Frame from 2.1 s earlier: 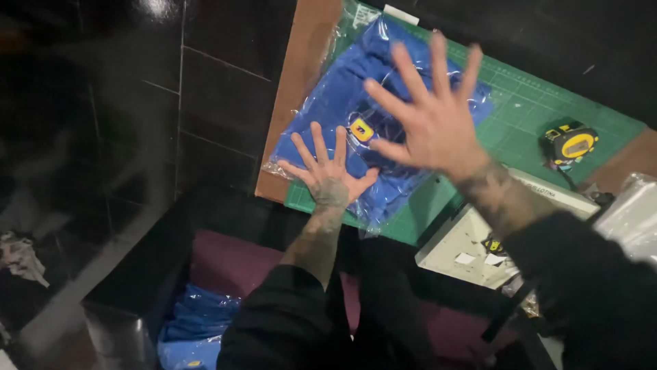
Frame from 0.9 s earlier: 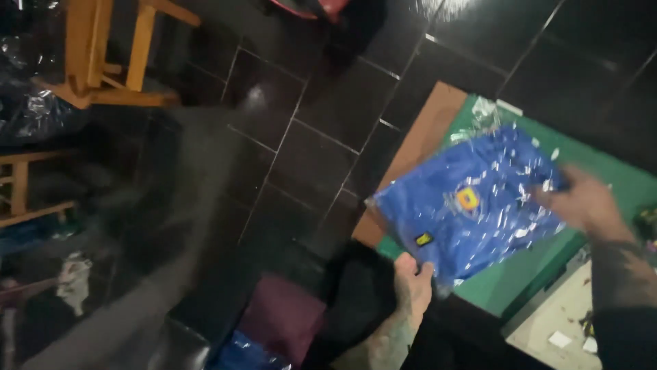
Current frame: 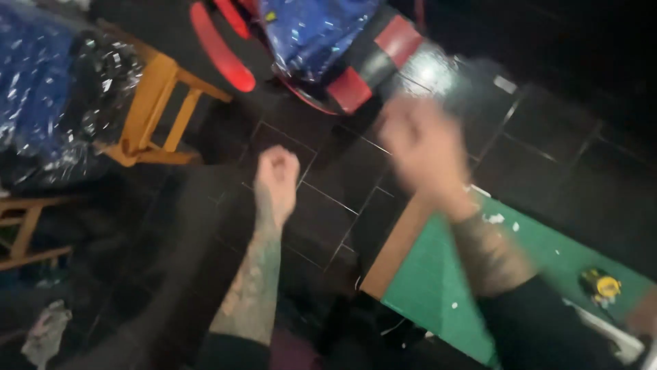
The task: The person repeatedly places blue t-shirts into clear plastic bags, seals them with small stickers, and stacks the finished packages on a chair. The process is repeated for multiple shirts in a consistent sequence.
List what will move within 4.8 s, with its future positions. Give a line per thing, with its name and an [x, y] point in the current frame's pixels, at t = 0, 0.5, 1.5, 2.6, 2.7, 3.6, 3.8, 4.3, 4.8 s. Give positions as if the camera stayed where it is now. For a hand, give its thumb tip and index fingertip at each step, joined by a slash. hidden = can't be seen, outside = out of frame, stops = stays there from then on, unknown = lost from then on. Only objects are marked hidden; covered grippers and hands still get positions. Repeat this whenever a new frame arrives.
blue t-shirt in clear plastic bag: hidden hidden outside outside outside outside outside [530, 339] [460, 249]
left hand: [298, 156]/[288, 151] [424, 368]/[416, 351] [436, 354]/[433, 344] outside outside outside outside [416, 354]/[425, 333] [407, 339]/[411, 318]
right hand: [389, 119]/[390, 112] outside outside outside outside outside outside outside outside

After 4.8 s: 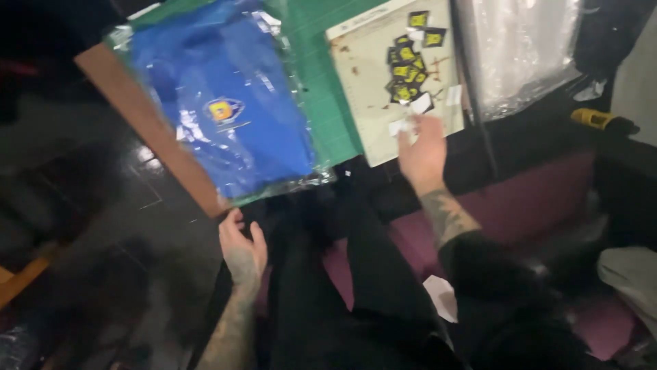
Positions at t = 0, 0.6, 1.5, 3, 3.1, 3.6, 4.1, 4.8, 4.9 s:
small black and yellow sticker: hidden [430, 114] [438, 117] [276, 268] [269, 282] outside outside outside outside
left hand: [259, 224]/[242, 208] [426, 124]/[411, 100] [430, 103]/[411, 88] [282, 271]/[281, 264] [274, 290]/[273, 280] outside outside outside outside
right hand: [399, 135]/[408, 120] [427, 111]/[430, 111] [442, 116]/[443, 119] [291, 268]/[286, 265] [284, 284]/[280, 278] outside outside outside outside

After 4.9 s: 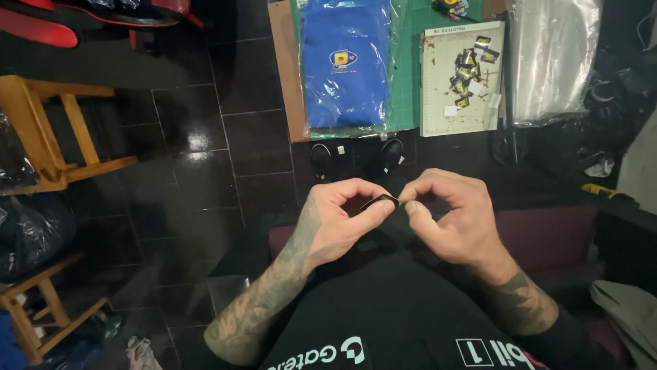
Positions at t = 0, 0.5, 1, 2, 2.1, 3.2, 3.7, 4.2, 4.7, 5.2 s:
blue t-shirt in clear plastic bag: [345, 65] [345, 65] [345, 65] [345, 65] [345, 65] [343, 70] [367, 75] [365, 66] [362, 21] [358, 81]
small black and yellow sticker: [386, 198] [393, 191] [419, 174] [394, 133] [402, 131] [439, 103] [501, 45] [484, 31] [451, 66] [431, 87]
left hand: [389, 209]/[388, 204] [398, 207]/[392, 199] [370, 200]/[368, 206] [352, 164]/[339, 153] [333, 147]/[321, 125] [306, 122]/[298, 106] [301, 95]/[299, 91] [305, 68]/[306, 69] [298, 72]/[296, 70] [321, 99]/[320, 105]
right hand: [410, 199]/[408, 209] [405, 195]/[403, 206] [439, 173]/[437, 175] [393, 150]/[394, 127] [399, 143]/[399, 119] [418, 115]/[424, 107] [469, 69]/[467, 69] [450, 54]/[468, 35] [489, 62]/[499, 35] [413, 100]/[427, 90]

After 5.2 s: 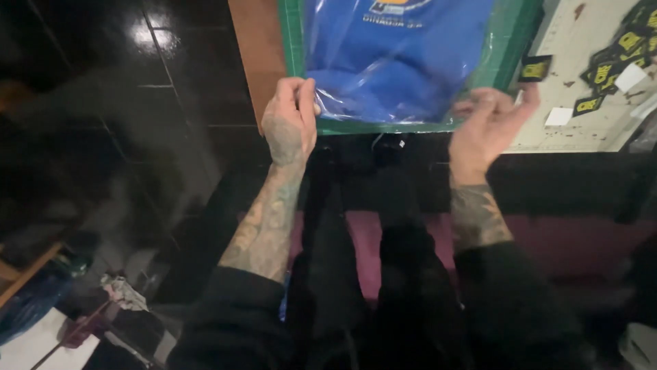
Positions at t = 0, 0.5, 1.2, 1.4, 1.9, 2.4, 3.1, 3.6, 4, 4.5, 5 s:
blue t-shirt in clear plastic bag: [395, 49] [388, 70] [391, 79] [390, 79] [385, 77] [378, 72] [382, 44] outside stops
small black and yellow sticker: [534, 69] [515, 140] [394, 120] [392, 109] [387, 98] [378, 92] stops
left hand: [313, 83]/[309, 90] [309, 91]/[309, 93] [309, 95]/[310, 98] [310, 97]/[310, 97] [305, 100]/[307, 102] [293, 97]/[296, 99] [371, 97]/[361, 56] [427, 79]/[376, 27] [436, 82]/[392, 20] [430, 73]/[388, 11] outside
right hand: [491, 93]/[528, 80] [487, 148]/[511, 141] [391, 132]/[395, 128] [389, 121]/[394, 119] [385, 108]/[392, 107] [375, 101]/[382, 108] [386, 73]/[385, 110] [403, 36]/outside [419, 7]/outside [415, 1]/outside outside

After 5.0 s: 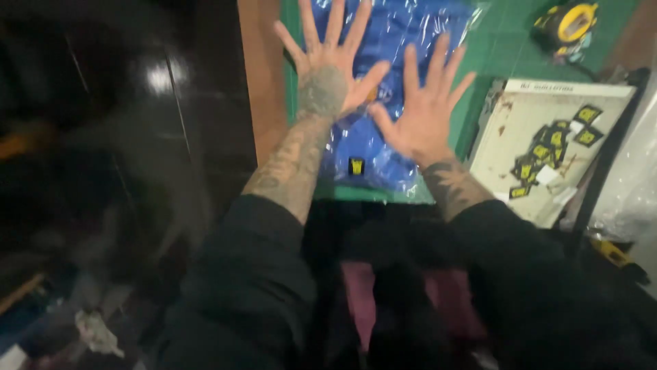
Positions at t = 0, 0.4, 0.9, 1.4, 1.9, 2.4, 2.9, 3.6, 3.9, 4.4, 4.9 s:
blue t-shirt in clear plastic bag: [385, 87] [385, 87] [375, 84] [361, 115] outside outside stops
blue t-shirt in clear plastic bag: outside outside outside outside outside outside outside outside outside [261, 369] outside
small black and yellow sticker: [356, 165] [356, 165] [355, 159] [333, 178] outside outside stops
left hand: [389, 65]/[366, 5] [382, 73]/[366, 12] [289, 118]/[255, 92] [283, 179]/[278, 175] outside [201, 253]/[207, 248] [208, 173]/[208, 166] [330, 276]/[338, 259] outside/[307, 355] [283, 349]/[283, 340] outside
right hand: [368, 104]/[408, 47] [368, 101]/[406, 49] [389, 95]/[441, 44] [351, 146]/[371, 136] outside [280, 231]/[286, 222] [391, 328]/[387, 317] [234, 342]/[229, 336] outside [219, 357]/[213, 352] outside

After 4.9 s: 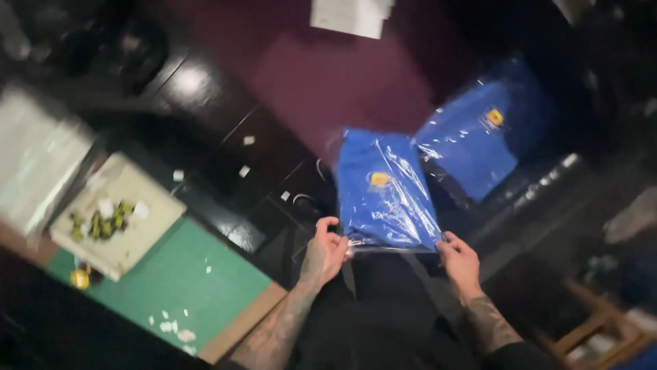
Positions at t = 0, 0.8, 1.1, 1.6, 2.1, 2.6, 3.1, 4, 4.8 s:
blue t-shirt in clear plastic bag: [385, 193] [185, 300] [112, 340] [144, 337] [168, 346] outside outside outside [213, 263]
left hand: [346, 244]/[338, 227] [213, 367]/[192, 368] outside outside outside outside outside outside [246, 295]/[254, 288]
right hand: [436, 242]/[439, 250] [130, 278]/[170, 257] [64, 300]/[45, 275] [27, 301]/[50, 302] [53, 333]/[71, 328] outside outside outside [175, 250]/[183, 241]

